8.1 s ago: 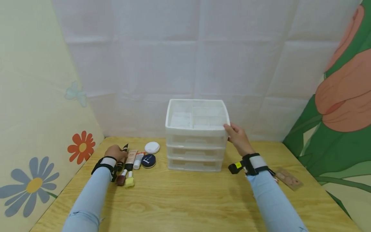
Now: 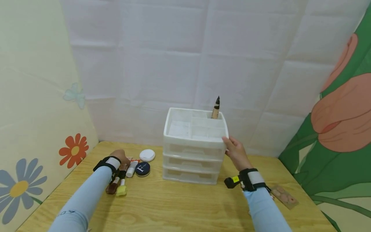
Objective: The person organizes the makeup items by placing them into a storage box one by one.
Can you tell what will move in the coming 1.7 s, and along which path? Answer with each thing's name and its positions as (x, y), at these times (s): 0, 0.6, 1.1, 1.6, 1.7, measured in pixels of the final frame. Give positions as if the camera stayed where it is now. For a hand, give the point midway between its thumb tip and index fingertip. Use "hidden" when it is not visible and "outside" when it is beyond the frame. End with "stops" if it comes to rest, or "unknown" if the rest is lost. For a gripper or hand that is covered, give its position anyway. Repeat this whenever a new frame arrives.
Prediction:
peach foundation tube: (123, 168) (126, 165) (127, 163) (123, 145) (122, 143)
left hand: (133, 165) (133, 164) (133, 164) (132, 152) (131, 148)

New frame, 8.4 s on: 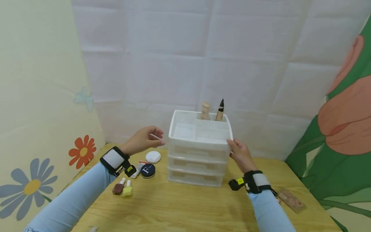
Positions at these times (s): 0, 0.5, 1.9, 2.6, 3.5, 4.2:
white and orange tube: (138, 169) (138, 169) (136, 171) (138, 169) (132, 165) (140, 144)
left hand: (171, 139) (154, 152) (147, 165) (148, 164) (144, 160) (153, 137)

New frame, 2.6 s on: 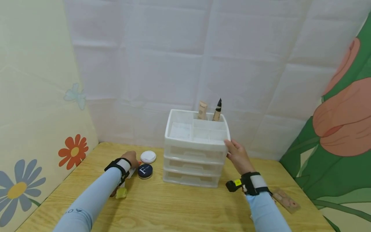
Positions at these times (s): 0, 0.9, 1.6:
white and orange tube: (132, 170) (126, 166) (135, 144)
left hand: (143, 165) (139, 161) (148, 137)

